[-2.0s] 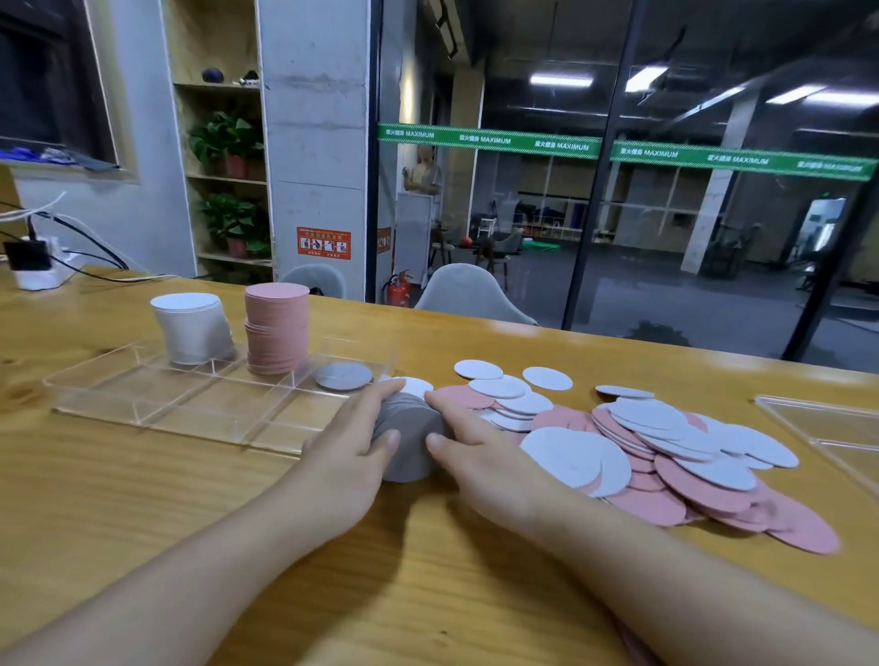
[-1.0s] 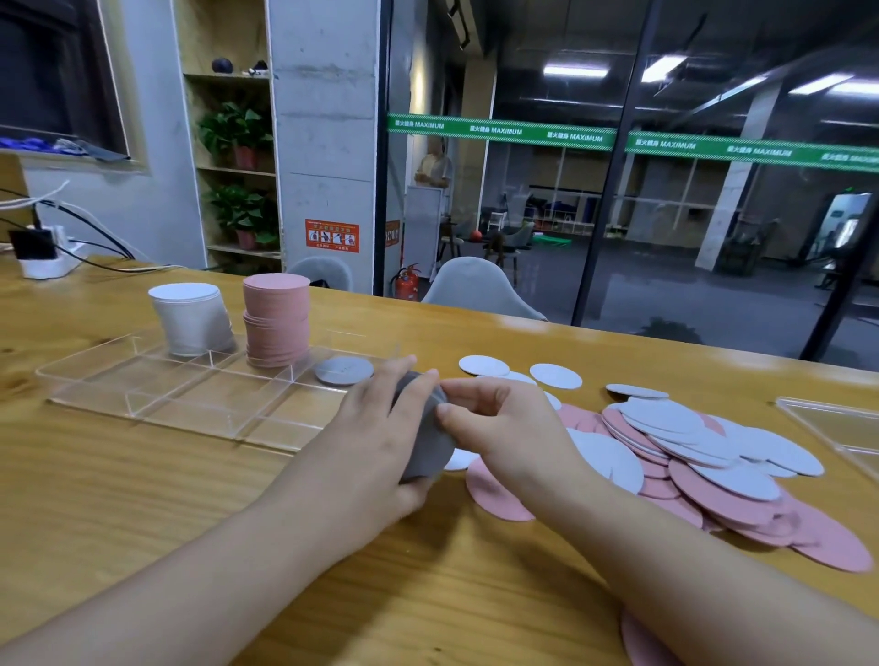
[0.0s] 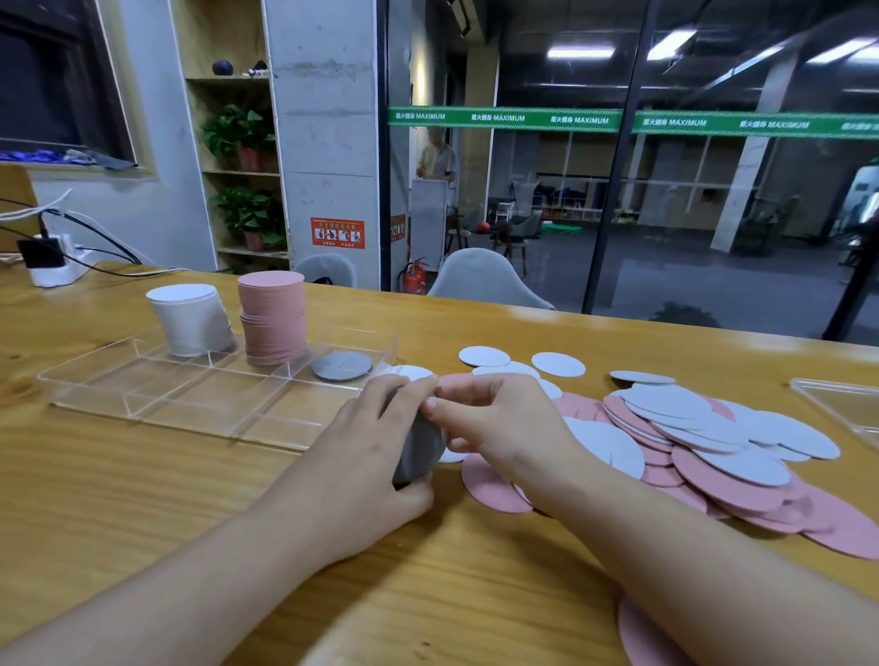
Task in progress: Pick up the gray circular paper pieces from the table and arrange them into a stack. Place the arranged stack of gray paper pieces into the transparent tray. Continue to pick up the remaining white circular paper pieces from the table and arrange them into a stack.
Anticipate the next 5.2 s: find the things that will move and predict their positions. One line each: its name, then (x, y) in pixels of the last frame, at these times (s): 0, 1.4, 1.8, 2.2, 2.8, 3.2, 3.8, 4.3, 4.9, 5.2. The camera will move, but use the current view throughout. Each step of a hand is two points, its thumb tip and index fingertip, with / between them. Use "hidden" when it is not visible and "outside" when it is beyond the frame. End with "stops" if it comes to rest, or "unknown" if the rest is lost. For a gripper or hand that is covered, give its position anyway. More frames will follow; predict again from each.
stack of gray paper circles: (419, 444) (360, 344) (355, 355) (350, 355) (342, 355) stops
left hand: (440, 485)/(452, 372) (363, 365)/(386, 335) (364, 379)/(374, 346) (369, 376)/(377, 330) (477, 411)/(453, 357) (456, 401)/(432, 373) (400, 379)/(426, 379) (417, 419)/(447, 416) (458, 433)/(451, 399) (467, 451)/(454, 438)
right hand: (420, 401)/(419, 400) (472, 418)/(470, 376) (471, 419)/(467, 375) (472, 421)/(468, 376) (475, 412)/(491, 413) (483, 412)/(484, 399) (485, 408)/(478, 366) (489, 412)/(476, 377) (473, 422)/(474, 411) (462, 456)/(466, 405)

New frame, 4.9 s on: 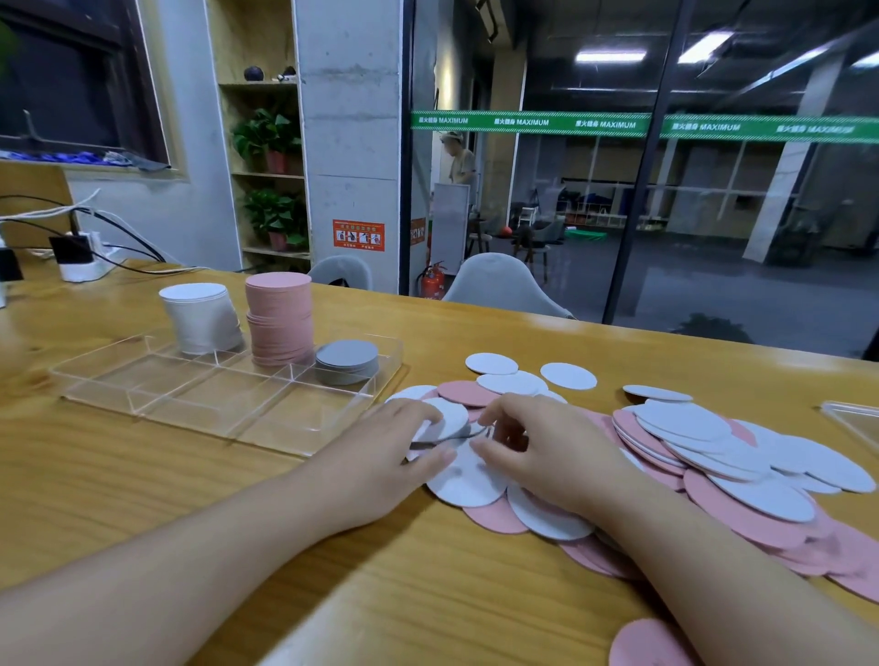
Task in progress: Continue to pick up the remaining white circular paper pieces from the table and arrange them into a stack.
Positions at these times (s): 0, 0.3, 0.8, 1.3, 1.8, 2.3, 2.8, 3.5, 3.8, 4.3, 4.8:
stack of white paper circles: (439, 422) (446, 436) (451, 446) (431, 424) (430, 421) (411, 409) (409, 408) (420, 409) (425, 417) stops
white paper circle: (512, 383) (512, 383) (512, 383) (512, 383) (512, 383) (504, 381) (499, 387) (447, 413) (449, 425) stops
white paper circle: (492, 364) (492, 364) (492, 364) (492, 364) (492, 364) (492, 364) (492, 364) (492, 364) (492, 364) (500, 360) (565, 365)
left hand: (455, 444)/(451, 409) (463, 465)/(450, 450) (459, 468)/(459, 396) (425, 421)/(443, 395) (429, 416)/(454, 398) (404, 403)/(437, 352) (416, 376)/(427, 348) (421, 395)/(434, 351) (423, 393)/(441, 360) (436, 406)/(447, 363) (436, 406)/(446, 365)
right hand: (471, 434)/(474, 423) (458, 469)/(466, 416) (480, 426)/(478, 437) (533, 388)/(523, 395) (477, 381)/(516, 396) (502, 391)/(510, 391) (518, 396)/(525, 401) (493, 372)/(487, 362) (476, 359)/(506, 349) (497, 365)/(513, 338) (584, 351)/(574, 348)

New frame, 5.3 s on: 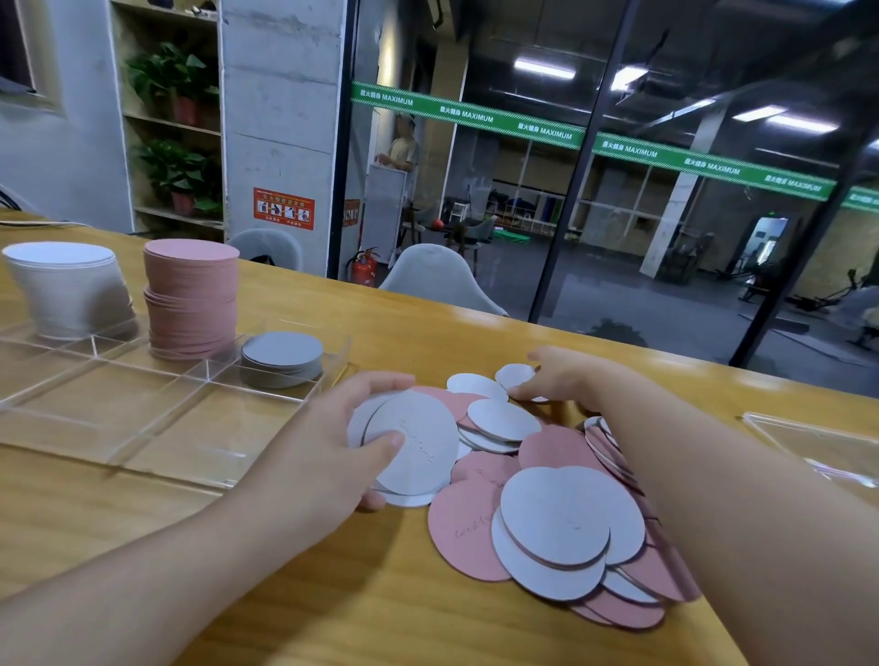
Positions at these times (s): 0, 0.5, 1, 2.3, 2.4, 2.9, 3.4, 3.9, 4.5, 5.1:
white paper circle: (518, 378) (540, 374) (504, 341) (418, 437) (417, 438) (416, 437) (404, 434) hidden hidden hidden
white paper circle: (537, 395) (518, 382) (468, 349) hidden hidden hidden hidden hidden hidden hidden
white paper circle: (475, 387) (475, 387) (475, 387) (475, 387) (475, 387) (473, 366) hidden (422, 473) (427, 468) (438, 467)
small bunch of white paper circles: (503, 419) (503, 419) (503, 419) (503, 419) (503, 419) (503, 419) (503, 419) (503, 419) (519, 397) (555, 367)
pink paper circle with handwriting: hidden hidden hidden hidden hidden hidden hidden hidden (475, 378) (498, 393)
left hand: (402, 423)/(420, 374) (403, 422)/(422, 372) (386, 412)/(419, 373) (414, 426)/(435, 369) (413, 424)/(434, 365) (412, 427)/(434, 369) (397, 420)/(435, 365) (410, 426)/(442, 380) (405, 420)/(436, 374) (406, 422)/(435, 372)
right hand: (505, 390)/(530, 359) (546, 362)/(533, 349) (498, 334)/(491, 327) (456, 390)/(476, 363) (456, 393)/(481, 372) (494, 361)/(498, 369) (503, 376)/(508, 382) (481, 402)/(485, 368) (487, 410)/(522, 342) (533, 393)/(542, 304)

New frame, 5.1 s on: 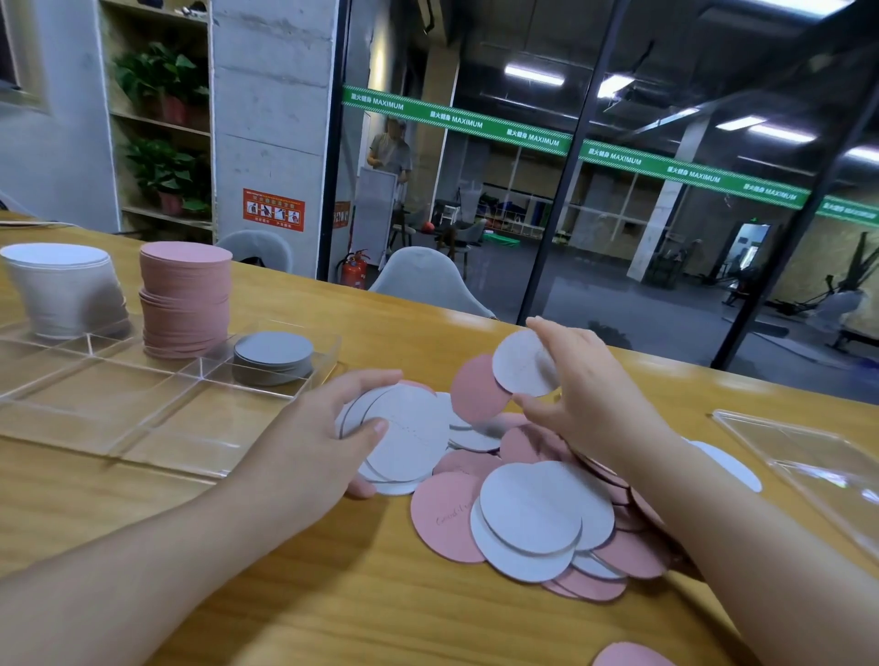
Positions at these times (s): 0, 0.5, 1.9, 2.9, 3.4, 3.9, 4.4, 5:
stack of white paper circles: (398, 433) (376, 435) (410, 441) (376, 419) (395, 421) (384, 424) stops
small bunch of white paper circles: (526, 364) (462, 404) (421, 446) hidden hidden hidden hidden hidden
pink paper circle with handwriting: (479, 390) (427, 452) (429, 524) stops
small bunch of white paper circles: (475, 434) hidden (466, 416) (451, 404) (404, 424) (388, 424) hidden hidden
white paper circle: hidden hidden hidden hidden hidden (458, 424) (465, 414) (444, 402)
left hand: (391, 416)/(418, 369) (383, 404)/(410, 366) (411, 432)/(446, 394) (372, 400)/(398, 358) (400, 412)/(416, 349) (374, 406)/(395, 379) (378, 408)/(401, 354) (382, 408)/(405, 359)
right hand: (512, 390)/(521, 306) (453, 445)/(465, 347) (444, 440)/(458, 407) (471, 378)/(472, 379) (434, 400)/(432, 383) (449, 423)/(456, 378) (460, 415)/(465, 363) (469, 391)/(468, 396)

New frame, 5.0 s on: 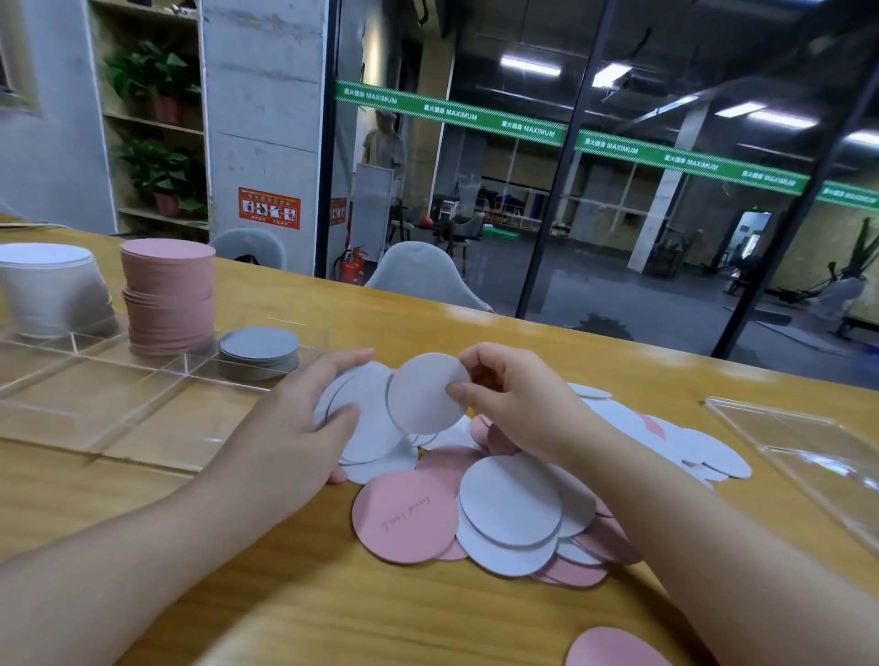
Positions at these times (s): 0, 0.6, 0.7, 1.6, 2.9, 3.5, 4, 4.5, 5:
stack of white paper circles: (360, 412) (375, 412) (372, 409) (366, 402) (367, 410) (343, 412) (306, 456) stops
white paper circle: (427, 393) (386, 413) (383, 410) (375, 404) hidden hidden hidden hidden hidden
white paper circle: (450, 435) (450, 435) (450, 435) (424, 392) (385, 418) (346, 417) hidden hidden hidden
white paper circle: hidden hidden hidden hidden hidden hidden (402, 417) (442, 399) (479, 389)
left hand: (364, 400)/(384, 350) (364, 400)/(383, 347) (360, 396)/(379, 345) (349, 391)/(362, 340) (355, 395)/(359, 336) (338, 402)/(361, 337) (304, 433)/(328, 380) (300, 438)/(316, 378) (300, 437)/(314, 376)
right hand: (452, 381)/(450, 386) (433, 413)/(441, 372) (420, 426)/(432, 376) (435, 422)/(452, 422) (404, 389)/(401, 380) (395, 411)/(413, 390) (352, 443)/(396, 412) (399, 423)/(465, 414) (472, 403)/(515, 393)

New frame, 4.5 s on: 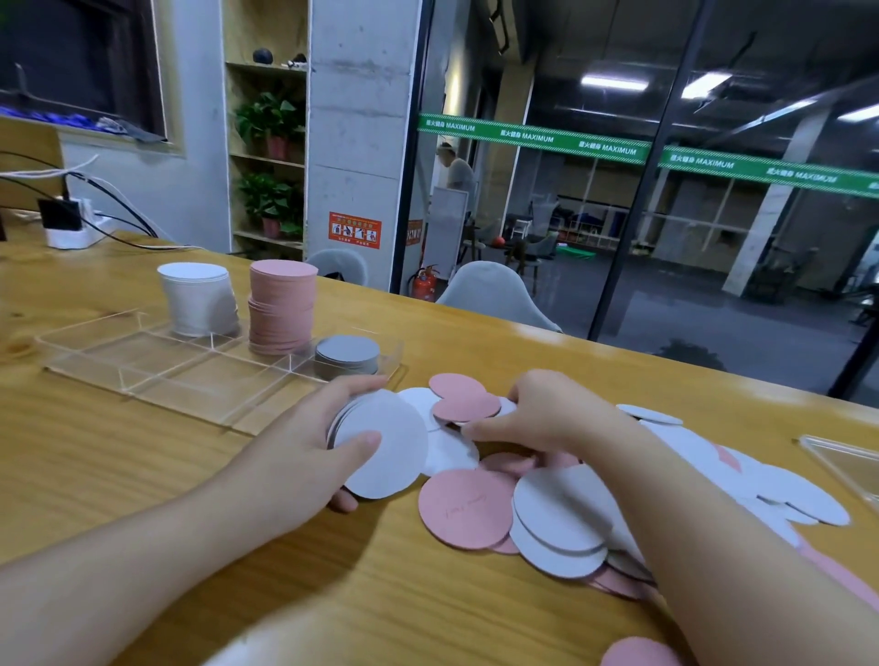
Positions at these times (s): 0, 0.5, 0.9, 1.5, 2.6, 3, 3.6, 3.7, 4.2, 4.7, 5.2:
stack of white paper circles: (379, 444) (379, 444) (377, 441) (371, 438) (373, 436) (355, 443) (360, 447) (358, 448) (360, 445) (364, 444) (368, 442)
white paper circle: (503, 408) (539, 402) (453, 378) (432, 404) (374, 426) (355, 435) hidden hidden hidden hidden hidden
white paper circle: (448, 453) (448, 453) (448, 453) (448, 453) (448, 453) (448, 453) (425, 420) (428, 417) (443, 428) (383, 445) (371, 445)
left hand: (379, 429)/(395, 378) (379, 429)/(393, 377) (375, 423)/(389, 378) (370, 406)/(380, 373) (384, 425)/(398, 349) (355, 433)/(392, 385) (362, 433)/(388, 392) (361, 433)/(388, 391) (369, 425)/(386, 387) (383, 427)/(393, 385) (374, 419)/(389, 383)
right hand: (463, 427)/(525, 424) (532, 415)/(574, 408) (440, 403)/(465, 372) (437, 441)/(431, 364) (411, 368)/(404, 379) (437, 409)/(444, 378) (392, 440)/(410, 408) (398, 439)/(425, 382) (444, 398)/(444, 396) (401, 410)/(416, 412) (406, 466)/(436, 449)

